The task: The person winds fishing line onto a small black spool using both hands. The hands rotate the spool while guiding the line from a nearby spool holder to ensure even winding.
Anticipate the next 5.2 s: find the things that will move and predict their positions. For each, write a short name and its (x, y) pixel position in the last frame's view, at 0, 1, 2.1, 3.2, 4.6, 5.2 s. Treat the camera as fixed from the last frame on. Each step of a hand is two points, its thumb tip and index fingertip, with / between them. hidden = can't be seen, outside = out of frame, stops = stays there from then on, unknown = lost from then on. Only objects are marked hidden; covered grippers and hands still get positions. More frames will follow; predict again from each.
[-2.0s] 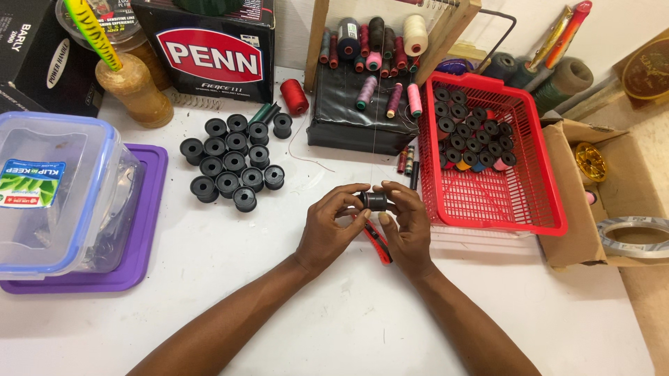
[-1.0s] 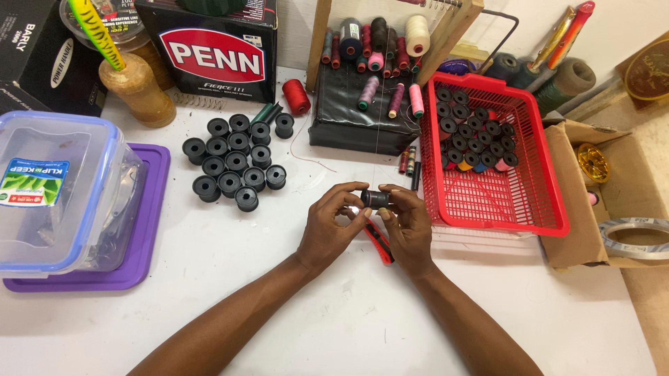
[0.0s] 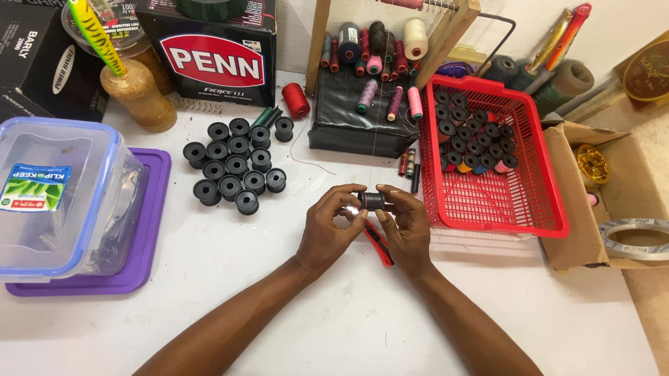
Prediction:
right hand: (381, 212)/(391, 194) (384, 211)/(391, 195) (377, 217)/(389, 199) (379, 215)/(389, 197) (375, 219)/(389, 201) (367, 172)/(361, 179)

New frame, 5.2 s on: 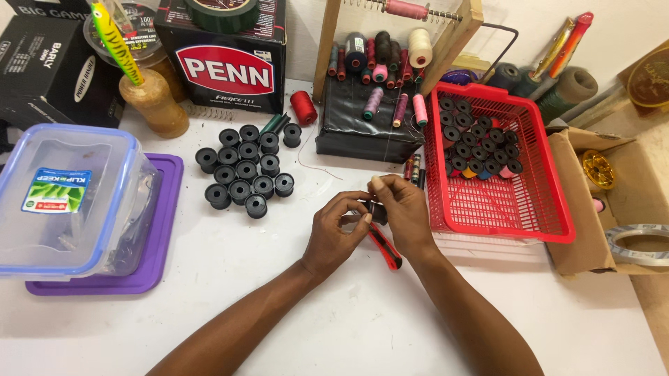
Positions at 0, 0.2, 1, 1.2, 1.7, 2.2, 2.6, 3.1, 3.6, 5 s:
left hand: (372, 213)/(366, 215) (369, 212)/(364, 213) (371, 218)/(366, 218) (370, 221)/(367, 219) (376, 218)/(367, 198) stops

